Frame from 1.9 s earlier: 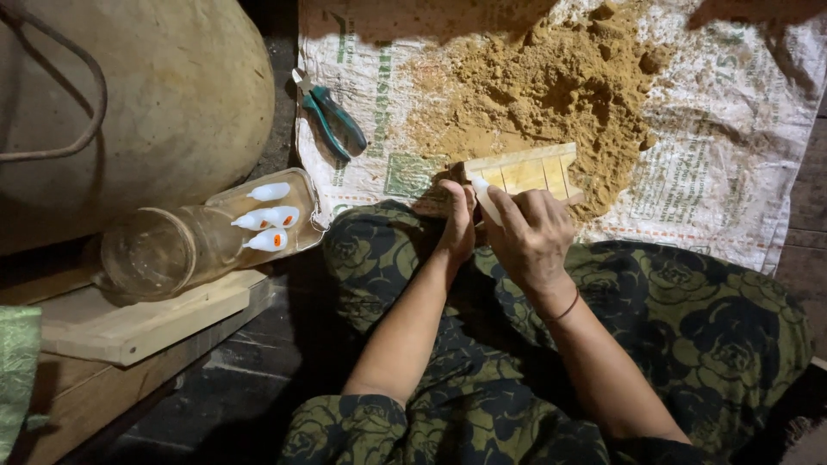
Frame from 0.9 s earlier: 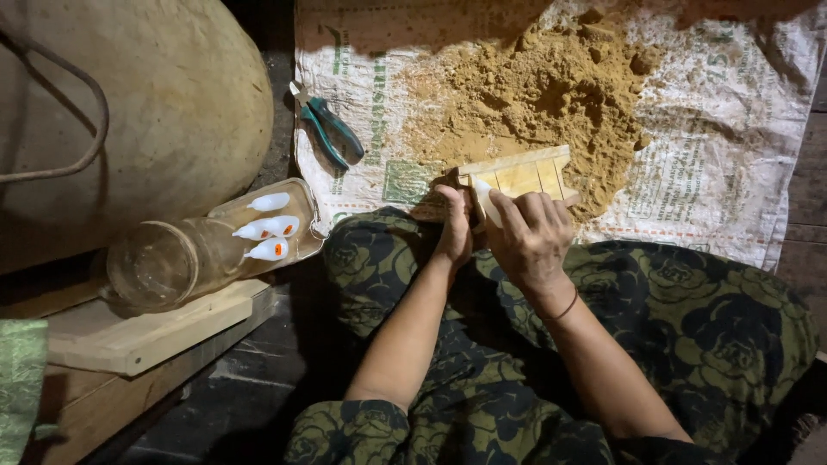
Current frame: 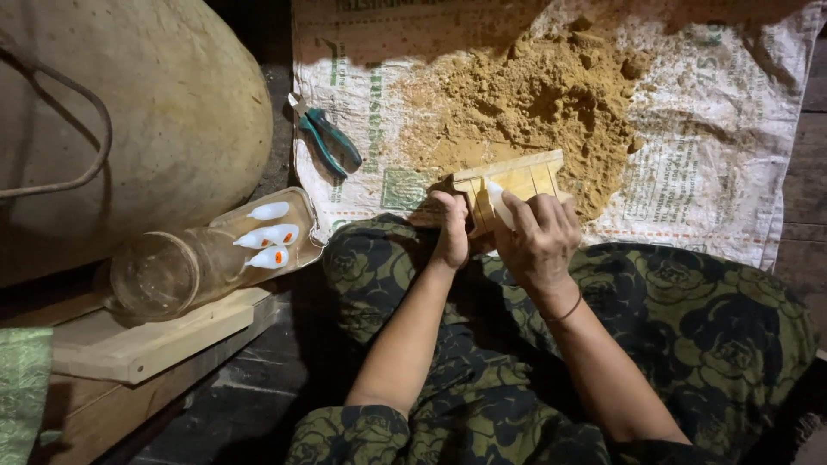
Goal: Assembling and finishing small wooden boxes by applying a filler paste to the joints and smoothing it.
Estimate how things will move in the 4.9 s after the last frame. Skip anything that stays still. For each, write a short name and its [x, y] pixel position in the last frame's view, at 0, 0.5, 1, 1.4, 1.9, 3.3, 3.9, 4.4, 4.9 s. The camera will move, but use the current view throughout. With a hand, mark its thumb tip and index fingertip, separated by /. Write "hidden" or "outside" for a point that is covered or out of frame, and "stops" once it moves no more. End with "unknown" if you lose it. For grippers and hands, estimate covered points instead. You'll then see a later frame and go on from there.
small grooved wooden box: [512, 192] [512, 192] [509, 193] [508, 195] [506, 196] [497, 195] [498, 195] [470, 189] [510, 165]
translucent white glue bottle: [500, 204] [510, 201] [522, 199] [531, 196] [540, 192] [565, 185] [640, 167] hidden hidden
left hand: [445, 180]/[476, 216] [442, 184]/[484, 217] [438, 191]/[458, 215] [439, 187]/[461, 215] [434, 193]/[456, 218] [428, 200]/[462, 189] [429, 190]/[450, 209] [433, 201]/[425, 187] [423, 183]/[431, 176]
right hand: [500, 203]/[506, 200] [509, 202]/[515, 197] [524, 203]/[525, 192] [533, 198]/[534, 191] [543, 197]/[544, 187] [566, 189]/[569, 183] [624, 170]/[644, 169] [660, 177]/[727, 194] outside

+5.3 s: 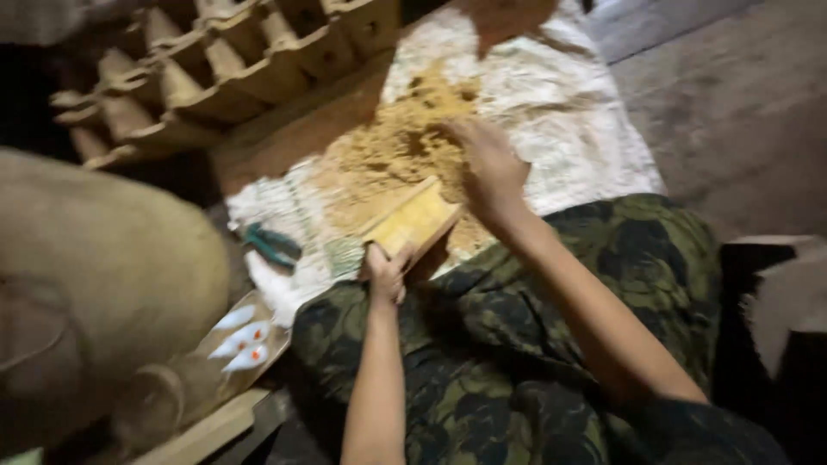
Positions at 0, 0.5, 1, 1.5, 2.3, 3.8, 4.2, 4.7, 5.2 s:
small grooved wooden box: [411, 226] [405, 221] [353, 211] [346, 219] [365, 208] [393, 237] stops
left hand: [408, 242]/[391, 242] [393, 243]/[380, 240] [382, 235]/[376, 231] [331, 239]/[326, 237] [344, 232]/[343, 227] [390, 250]/[386, 255] [390, 240]/[379, 255] [388, 240]/[382, 258] [396, 244]/[392, 256]
right hand: [452, 160]/[451, 128] [497, 311]/[492, 307] [501, 329]/[511, 323] [445, 279]/[435, 251] [442, 185]/[434, 180] [432, 177]/[430, 172] [446, 204]/[448, 196] [430, 214]/[437, 194] [430, 212]/[436, 200]

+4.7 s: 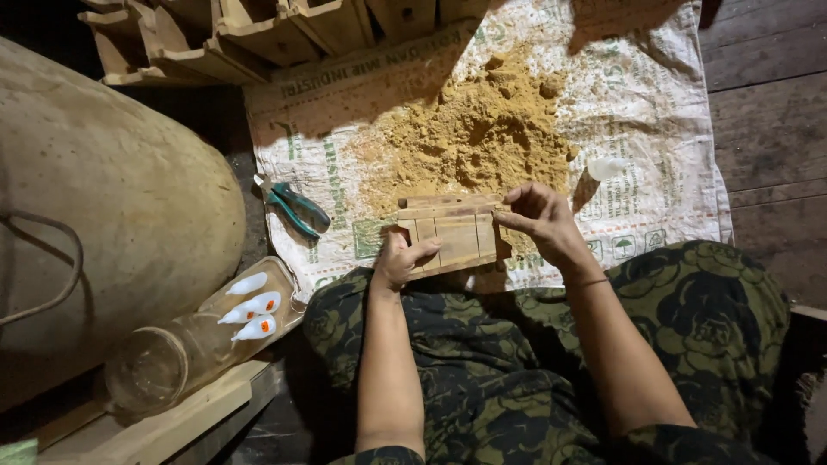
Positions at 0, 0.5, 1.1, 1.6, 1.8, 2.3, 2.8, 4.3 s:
right hand: [493, 218]/[504, 198] [493, 215]/[501, 203] [495, 222]/[502, 204] [495, 224]/[501, 200] [502, 214]/[502, 196] [495, 219]/[500, 196] [501, 198]/[498, 182] [520, 189]/[522, 181]

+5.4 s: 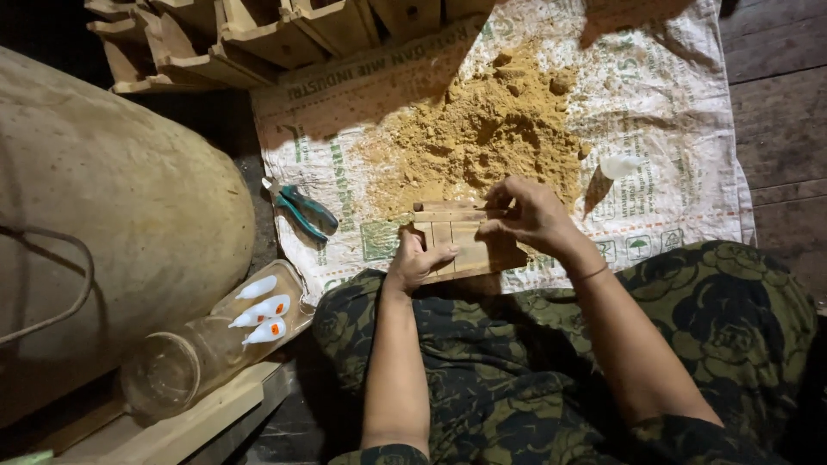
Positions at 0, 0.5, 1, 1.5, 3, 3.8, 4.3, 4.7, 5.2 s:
small grooved wooden box: [467, 239] [463, 237] [463, 236] [467, 239] [470, 232] [477, 238] [478, 233] stops
left hand: [444, 251]/[437, 249] [442, 253]/[440, 242] [446, 246]/[429, 250] [455, 249]/[442, 253] [475, 240]/[458, 253] [466, 253]/[450, 264] [484, 246]/[459, 252] [462, 257]/[447, 265] [467, 252]/[443, 263]
right hand: [484, 225]/[489, 202] [498, 194]/[498, 180] [526, 191]/[529, 189] [485, 213]/[490, 206] [471, 218]/[476, 199] [508, 178]/[507, 171] [509, 193]/[510, 190] [462, 216]/[463, 202] [549, 170]/[554, 167]

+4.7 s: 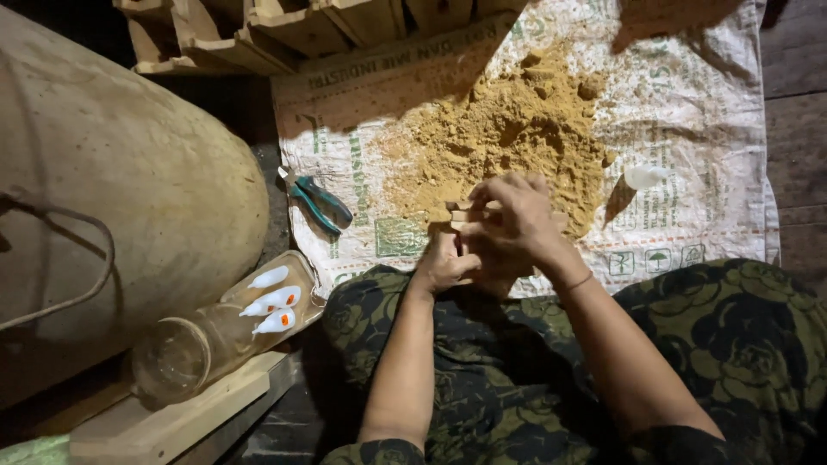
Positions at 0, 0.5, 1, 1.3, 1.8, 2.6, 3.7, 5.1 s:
left hand: [479, 258]/[463, 265] [484, 253]/[460, 263] [479, 245]/[475, 247] [478, 253]/[479, 253] [487, 252]/[483, 253] [479, 252]/[466, 261] stops
right hand: [481, 217]/[484, 203] [571, 174]/[575, 172] [469, 220]/[470, 215] [469, 213]/[471, 200] [532, 167]/[534, 158] [549, 204]/[557, 196] [523, 211]/[529, 178] [575, 184]/[579, 183]

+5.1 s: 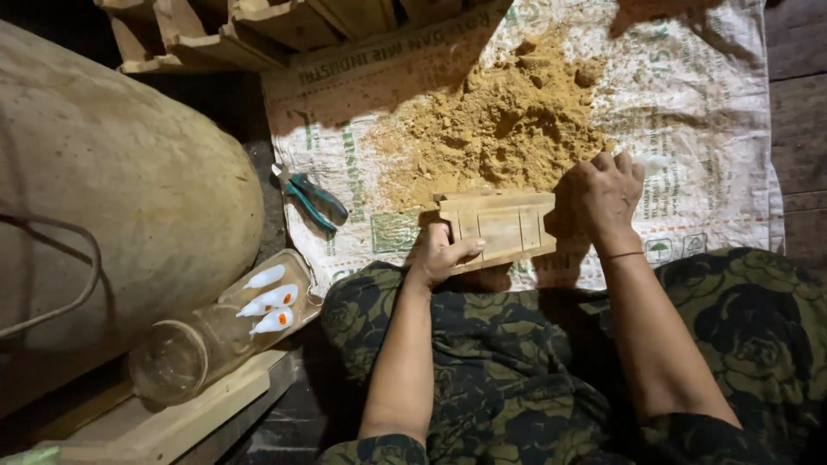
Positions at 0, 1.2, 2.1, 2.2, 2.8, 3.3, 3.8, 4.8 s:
left hand: [479, 247]/[468, 255] [484, 248]/[470, 253] [489, 247]/[471, 258] [501, 247]/[480, 261] [480, 240]/[445, 251] [485, 244]/[458, 261] [481, 245]/[464, 258] [477, 247]/[468, 250]
right hand: [574, 177]/[578, 175] [517, 171]/[514, 162] [507, 195]/[509, 190] [492, 218]/[498, 190] [571, 175]/[573, 168] [563, 202]/[570, 199] [546, 206]/[557, 186] [529, 213]/[538, 187]

